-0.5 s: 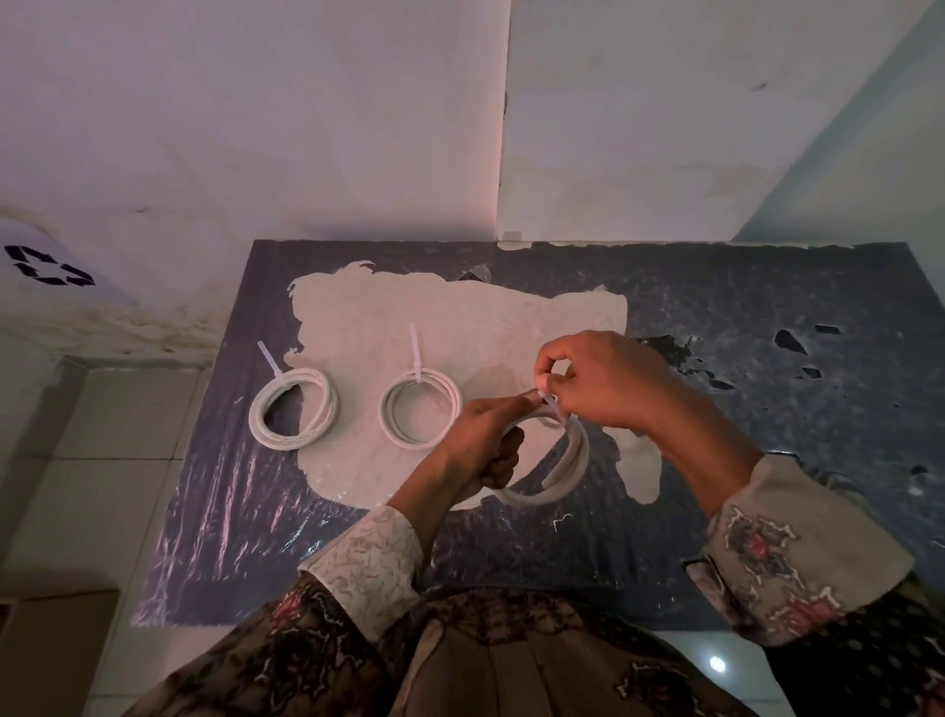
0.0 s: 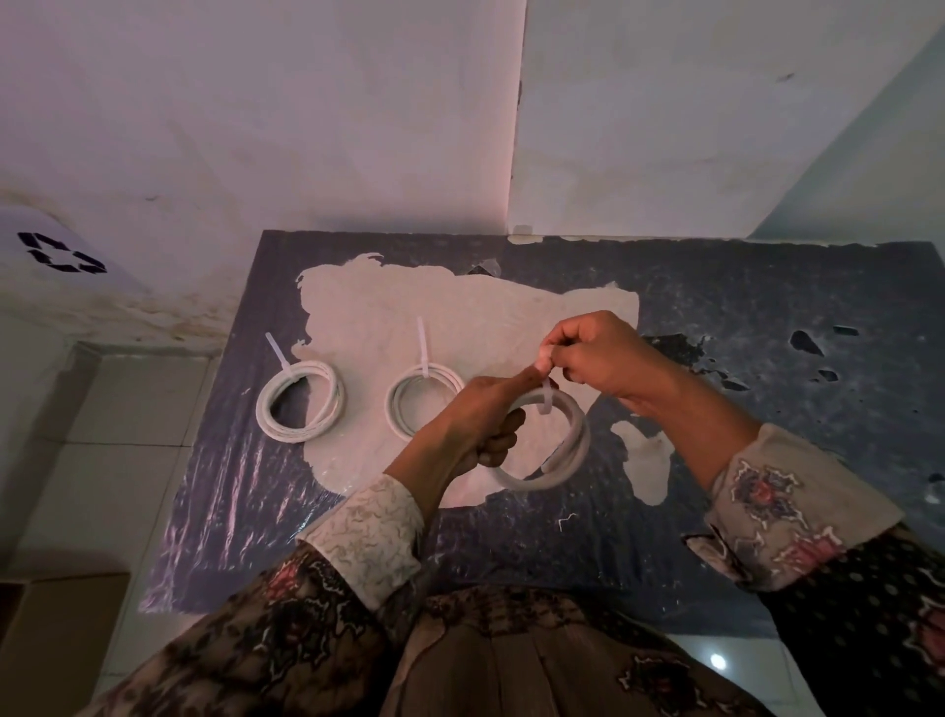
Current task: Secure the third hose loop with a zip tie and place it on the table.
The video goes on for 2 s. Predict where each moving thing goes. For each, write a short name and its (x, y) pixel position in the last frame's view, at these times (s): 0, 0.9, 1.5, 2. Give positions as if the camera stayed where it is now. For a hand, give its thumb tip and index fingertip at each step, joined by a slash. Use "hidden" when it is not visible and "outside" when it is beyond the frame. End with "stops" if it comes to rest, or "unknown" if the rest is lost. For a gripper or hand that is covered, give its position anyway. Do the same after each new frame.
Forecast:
coiled white hose with zip tie: (539, 439) (567, 387) (559, 396) (564, 417)
left hand: (548, 364)/(557, 404) (559, 330)/(556, 359) (526, 400)/(533, 394) (535, 440)/(534, 407)
right hand: (546, 357)/(533, 365) (573, 268)/(565, 280) (598, 395)/(596, 386) (599, 420)/(595, 402)

